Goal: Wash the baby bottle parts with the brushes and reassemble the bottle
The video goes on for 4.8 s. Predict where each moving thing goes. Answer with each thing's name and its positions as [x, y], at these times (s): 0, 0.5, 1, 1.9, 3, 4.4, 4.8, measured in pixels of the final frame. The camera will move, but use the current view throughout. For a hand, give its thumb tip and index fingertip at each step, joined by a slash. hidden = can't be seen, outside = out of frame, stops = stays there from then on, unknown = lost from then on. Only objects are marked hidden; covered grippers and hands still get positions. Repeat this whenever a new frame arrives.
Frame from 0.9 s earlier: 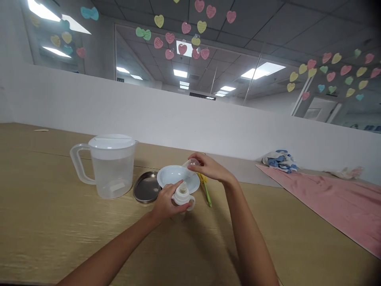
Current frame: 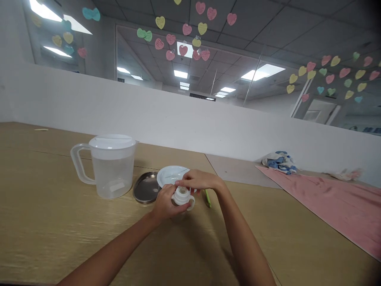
white screw collar ring: [182, 194] [182, 194] [183, 193] [186, 172] [188, 175] [169, 181] [169, 186]
clear silicone nipple: [183, 190] [184, 189] [185, 187] [188, 167] [191, 171] [173, 177] hidden
left hand: [189, 203]/[183, 184] [188, 204]/[183, 190] [189, 204]/[184, 181] [173, 182]/[177, 183] [174, 183]/[176, 177] [174, 184]/[172, 173] [174, 185]/[169, 179]
right hand: [177, 185]/[185, 191] [186, 202]/[176, 192] [187, 186]/[183, 187] [190, 165]/[188, 164] [191, 169]/[191, 170] [175, 173]/[174, 174] [182, 187]/[186, 184]

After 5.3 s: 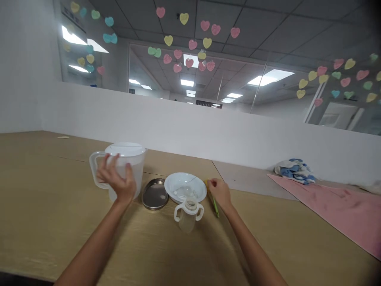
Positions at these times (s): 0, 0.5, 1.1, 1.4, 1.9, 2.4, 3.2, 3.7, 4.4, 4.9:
clear plastic pitcher with white lid: [127, 171] [138, 173] [148, 176] [145, 177] [145, 178] [150, 176] [140, 179] [134, 179] [123, 179] [123, 179]
right hand: [208, 181]/[208, 187] [221, 196]/[219, 200] [218, 198]/[217, 203] [218, 198]/[217, 203] [218, 198]/[217, 203] [218, 198]/[216, 203] [217, 197]/[216, 202] [213, 194]/[214, 204] [211, 198]/[212, 204] [210, 198]/[212, 204]

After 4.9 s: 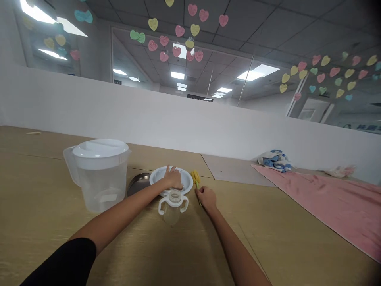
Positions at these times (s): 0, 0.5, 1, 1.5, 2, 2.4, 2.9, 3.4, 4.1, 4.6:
yellow sponge brush with green handle: [197, 184] [199, 179] [177, 177] [180, 177] [180, 176] [176, 184] [177, 179] [174, 185] [182, 176] [185, 176]
clear silicone nipple: hidden [164, 171] [165, 183] [165, 183] [164, 182] [163, 174] [162, 173] [154, 170] [149, 167] [145, 165]
left hand: [181, 189]/[179, 183] [166, 172]/[167, 173] [166, 182]/[167, 182] [166, 182]/[167, 183] [165, 182]/[167, 182] [160, 178]/[163, 175] [162, 178]/[160, 176] [157, 173]/[154, 173] [150, 170]/[150, 172] [145, 169]/[146, 169]
right hand: [197, 189]/[199, 195] [200, 185]/[201, 190] [190, 186]/[188, 182] [192, 185]/[190, 182] [193, 185]/[190, 182] [190, 186]/[187, 186] [190, 186]/[187, 184] [190, 187]/[186, 186] [196, 183]/[192, 181] [198, 183]/[194, 181]

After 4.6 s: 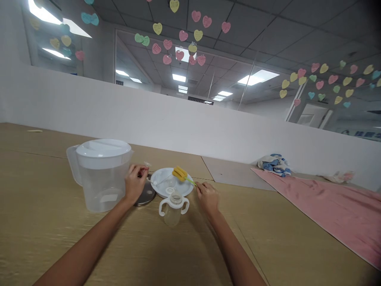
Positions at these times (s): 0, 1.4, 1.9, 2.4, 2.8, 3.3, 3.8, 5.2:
yellow sponge brush with green handle: [186, 178] [186, 179] [187, 178] [185, 177] [174, 184] [177, 180] [172, 189] [179, 178]
clear dome bottle cap: hidden hidden hidden [163, 178] [158, 179] [164, 175] [160, 185] [148, 181]
clear silicone nipple: [146, 166] [139, 180] stops
left hand: [147, 169]/[148, 170] [166, 180]/[169, 180] [166, 180]/[168, 177] [166, 183]/[166, 171] [158, 183]/[158, 166] [163, 185]/[163, 169] [156, 177]/[158, 181] [143, 186]/[148, 176]
right hand: [199, 185]/[195, 183] [198, 187]/[195, 186] [198, 185]/[195, 185] [197, 184]/[195, 184] [188, 191]/[187, 187] [190, 189]/[189, 185] [188, 193]/[186, 189] [193, 187]/[192, 184]

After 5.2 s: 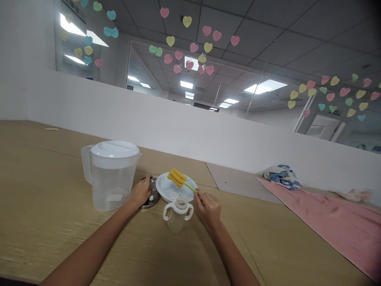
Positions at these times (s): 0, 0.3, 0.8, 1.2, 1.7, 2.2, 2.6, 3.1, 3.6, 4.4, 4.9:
yellow sponge brush with green handle: [184, 183] [184, 182] [187, 181] [186, 181] [187, 180] [184, 183] [183, 185] [184, 183] [184, 184] [185, 183] [193, 186]
thin clear bottle straw: hidden hidden hidden hidden [171, 181] [168, 182] [154, 179] [152, 180] hidden hidden hidden
left hand: [148, 188]/[153, 178] [151, 184]/[154, 176] [179, 195]/[181, 197] [177, 197]/[182, 199] [171, 183]/[172, 182] [167, 185]/[165, 187] [156, 182]/[157, 179] [148, 187]/[151, 180] [170, 191]/[174, 195] stops
right hand: [197, 194]/[196, 190] [197, 193]/[197, 190] [198, 193]/[198, 190] [198, 193]/[197, 190] [199, 193]/[198, 189] [196, 194]/[196, 190] [196, 194]/[195, 191] [197, 194]/[196, 191] [197, 194]/[196, 192] [197, 193]/[197, 191] [205, 191]/[202, 191]

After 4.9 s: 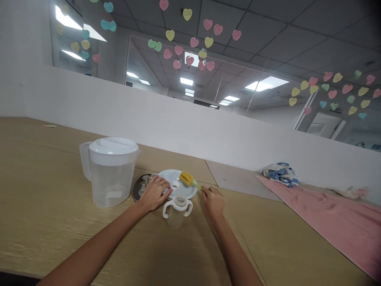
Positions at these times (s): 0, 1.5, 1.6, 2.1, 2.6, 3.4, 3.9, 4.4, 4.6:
yellow sponge brush with green handle: [192, 183] [187, 181] [184, 183] [187, 177] [182, 185] [184, 182] [185, 179] stops
white screw collar ring: [168, 189] [167, 186] [167, 183] [167, 173] [170, 175] [166, 177] [169, 182] [154, 177] [152, 179]
left hand: [172, 189]/[172, 190] [171, 185]/[169, 186] [170, 182]/[169, 183] [165, 175]/[165, 175] [169, 180]/[169, 180] [169, 181]/[166, 171] [170, 185]/[170, 175] [156, 179]/[155, 175] [153, 180]/[152, 177]
right hand: [204, 188]/[202, 188] [199, 189]/[197, 188] [198, 190]/[196, 189] [199, 189]/[198, 188] [196, 192]/[194, 191] [197, 191]/[196, 190] stops

